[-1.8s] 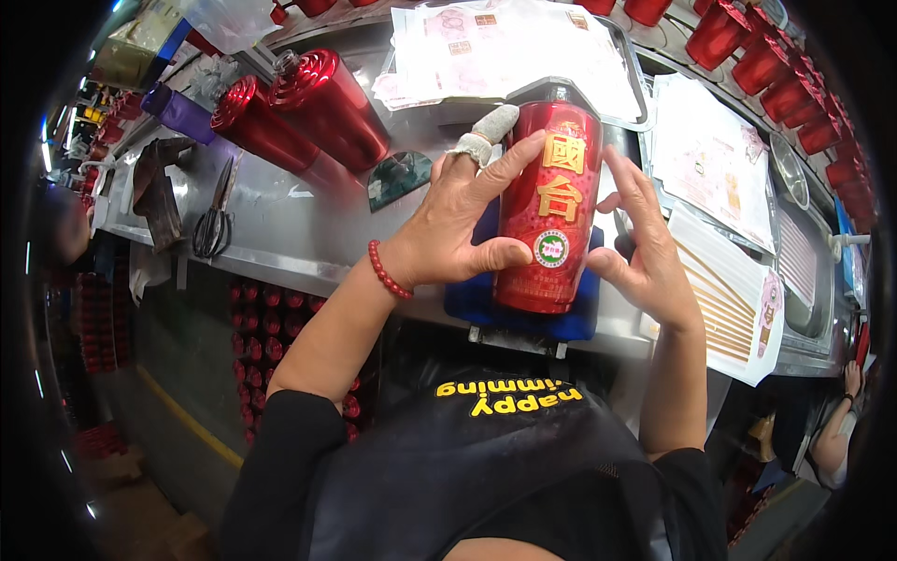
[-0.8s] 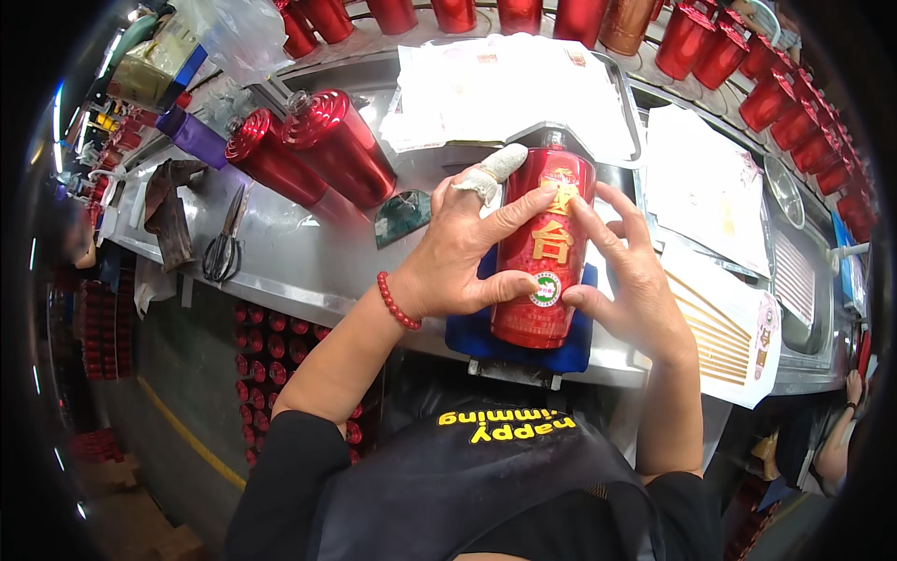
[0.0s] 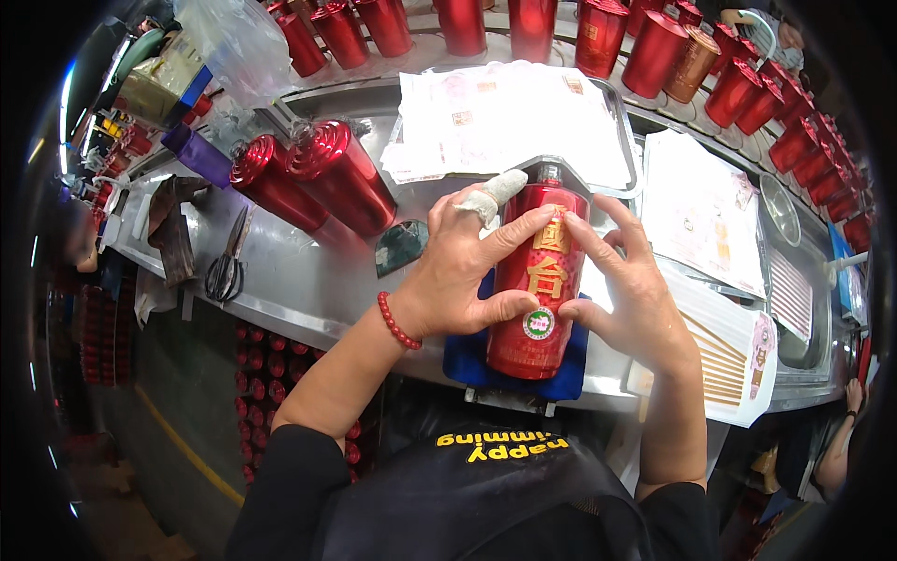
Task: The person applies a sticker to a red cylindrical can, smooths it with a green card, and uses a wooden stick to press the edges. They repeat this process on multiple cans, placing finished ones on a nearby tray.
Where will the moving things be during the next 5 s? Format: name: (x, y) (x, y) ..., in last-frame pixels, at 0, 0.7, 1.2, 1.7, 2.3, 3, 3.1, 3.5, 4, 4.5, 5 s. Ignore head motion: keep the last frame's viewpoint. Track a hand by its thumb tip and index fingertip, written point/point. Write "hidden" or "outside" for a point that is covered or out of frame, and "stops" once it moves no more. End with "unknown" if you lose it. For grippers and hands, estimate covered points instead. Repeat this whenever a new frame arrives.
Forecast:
dark green scraper card: hidden hidden hidden (640, 241) (562, 196) (605, 311) (580, 301) (610, 293) (611, 306) (539, 370) (553, 343)
left hand: (537, 312)/(545, 215) (537, 303)/(547, 209) (534, 294)/(533, 192) (552, 275)/(553, 209) (532, 285)/(530, 223) (541, 338)/(505, 220) (544, 342)/(501, 226) (558, 370)/(573, 260) (550, 385)/(576, 318) (528, 362)/(490, 254) (541, 378)/(539, 302)
right hand: (563, 315)/(570, 220) (567, 303)/(568, 207) (563, 306)/(570, 205) (613, 241)/(604, 171) (552, 179)/(559, 153) (588, 298)/(585, 292) (592, 272)/(585, 274) (623, 263)/(612, 266) (617, 282)/(610, 277) (558, 370)/(554, 353) (567, 371)/(564, 350)

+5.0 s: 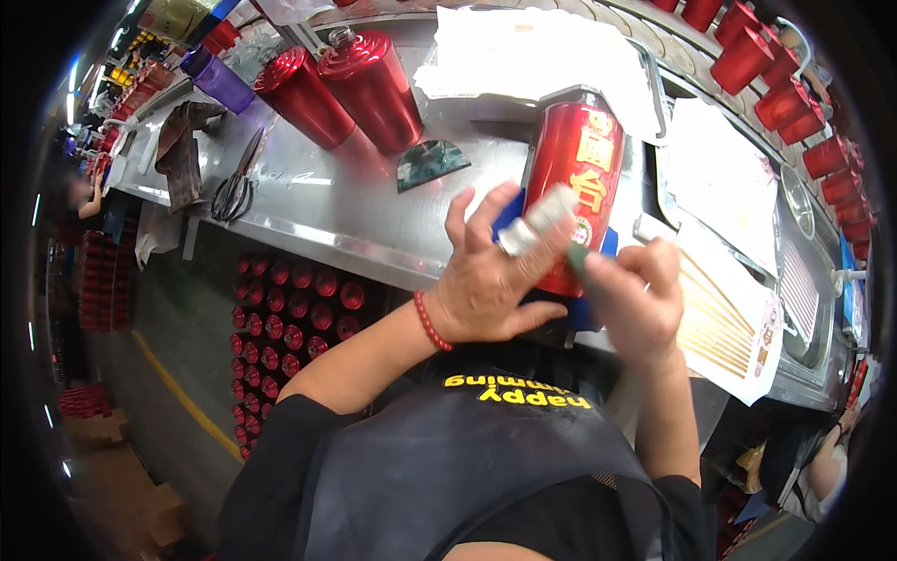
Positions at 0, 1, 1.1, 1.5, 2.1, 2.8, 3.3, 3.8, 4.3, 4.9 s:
dark green scraper card: (580, 264) (645, 148) (563, 194) (587, 148) (605, 225) (614, 241) (613, 204) (629, 244) (612, 257) (610, 260)
mottled green scraper card: (430, 164) (457, 158) (453, 155) (445, 159) (544, 206) (530, 210) (541, 183) (485, 196) (503, 221) hidden
left hand: (562, 306)/(570, 217) (460, 173)/(447, 134) (455, 174)/(441, 135) (450, 180)/(433, 140) (538, 187)/(531, 145) (537, 190)/(532, 153) (547, 167)/(546, 135) (502, 185)/(503, 153) (507, 198)/(508, 172) (564, 237)/(594, 172)
right hand: (590, 299)/(593, 269) (616, 186)/(616, 166) (589, 222)/(585, 207) (585, 132)/(585, 115) (610, 204)/(614, 196) (624, 219)/(627, 199) (612, 183)/(618, 166) (630, 224)/(632, 207) (617, 241)/(619, 226) (615, 241)/(617, 227)

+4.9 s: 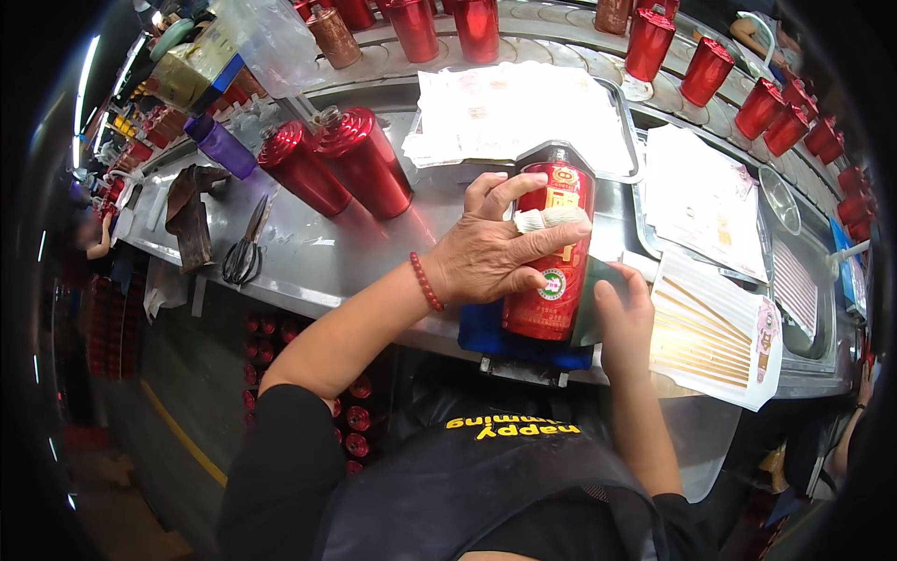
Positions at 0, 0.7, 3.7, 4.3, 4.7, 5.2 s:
dark green scraper card: (596, 300) (592, 310) (539, 276) (598, 321) hidden hidden
left hand: (546, 287)/(571, 222) (558, 225)/(586, 193) (542, 334)/(508, 239) (533, 330)/(503, 250) (533, 335)/(495, 242) (531, 332)/(490, 241)
right hand: (598, 282)/(600, 268) (595, 293)/(598, 279) (554, 317)/(543, 298) (601, 306)/(606, 295) (698, 283)/(699, 261) (695, 346)/(692, 330)

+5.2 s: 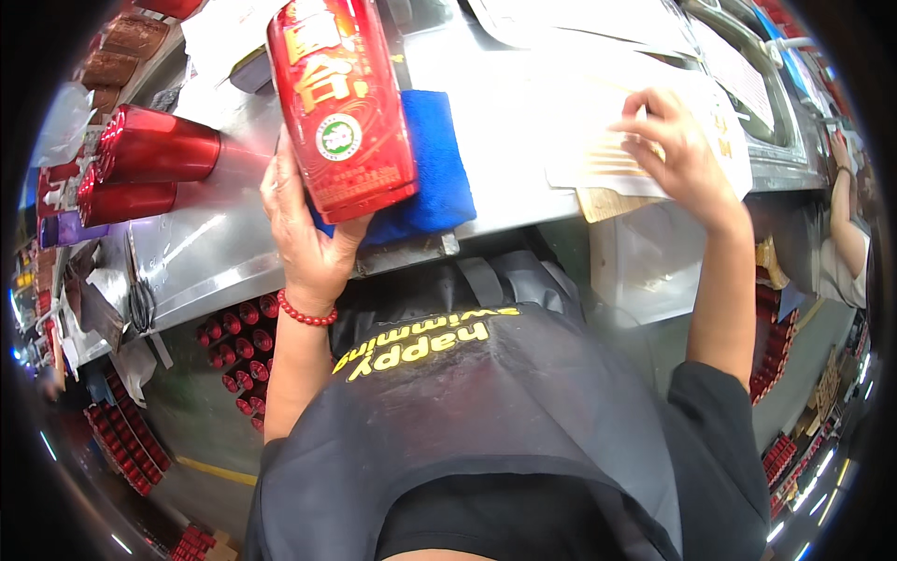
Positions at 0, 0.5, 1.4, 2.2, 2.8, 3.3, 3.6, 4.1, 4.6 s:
thin gold decal strip: hidden hidden (397, 209) (398, 195) (402, 194) (405, 194) (395, 197) (405, 194) (437, 190)
left hand: (384, 207)/(289, 131) (373, 194)/(288, 131) (367, 214)/(356, 210) (357, 191)/(313, 167) (369, 233)/(356, 231) (366, 230)/(366, 230) (351, 202)/(317, 181) (376, 231)/(371, 230) (384, 244)/(387, 244)
right hand: (631, 145)/(618, 125) (622, 194)/(616, 177) (431, 200)/(435, 187) (426, 183)/(451, 169) (422, 188)/(453, 170) (442, 185)/(470, 173) (435, 189)/(461, 177) (439, 191)/(461, 173) (486, 191)/(516, 175)

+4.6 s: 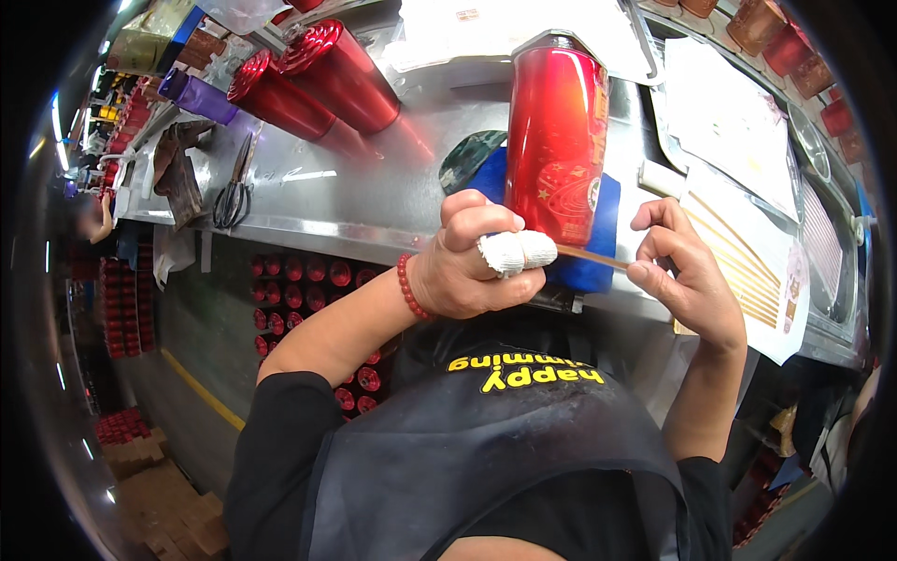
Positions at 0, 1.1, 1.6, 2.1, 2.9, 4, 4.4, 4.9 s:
thin gold decal strip: (589, 257) (594, 252) (585, 249) (573, 248) (567, 247) (553, 244) (541, 242) (544, 243)
left hand: (526, 278)/(534, 279) (528, 266)/(553, 277) (525, 261)/(548, 275) (516, 271)/(538, 279) (516, 264)/(535, 276) (549, 238)/(545, 153) (535, 252)/(498, 160) (544, 251)/(512, 154)
right hand: (625, 275)/(645, 272) (609, 258)/(628, 259) (604, 253)/(624, 256) (599, 254)/(620, 257) (592, 252)/(613, 253) (589, 254)/(608, 253) (598, 256)/(614, 241) (592, 278)/(588, 248)

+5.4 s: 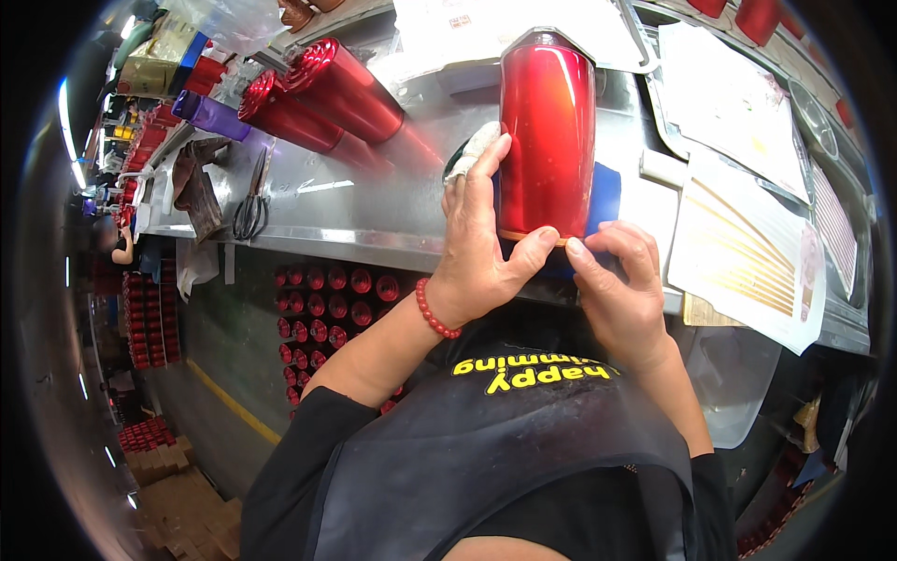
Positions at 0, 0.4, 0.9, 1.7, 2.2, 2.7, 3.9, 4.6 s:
red bottle with gold characters: (547, 137) (545, 137) (546, 136) (548, 138) (549, 138) (549, 138) (547, 138) (559, 155)
thin gold decal strip: (547, 240) (555, 240) (535, 237) (553, 240) (557, 240) (555, 242) hidden (543, 262)
left hand: (544, 231)/(501, 139) (543, 229)/(502, 136) (548, 229)/(505, 132) (540, 233)/(497, 138) (542, 229)/(499, 128) (517, 265)/(537, 257) (580, 277)/(575, 272) (468, 219)/(479, 199)
right hand: (590, 277)/(569, 242) (592, 278)/(575, 241) (587, 277)/(570, 240) (588, 274)/(573, 241) (587, 275)/(573, 242) (588, 276)/(571, 241) (709, 181)/(695, 146) (625, 23)/(653, 30)

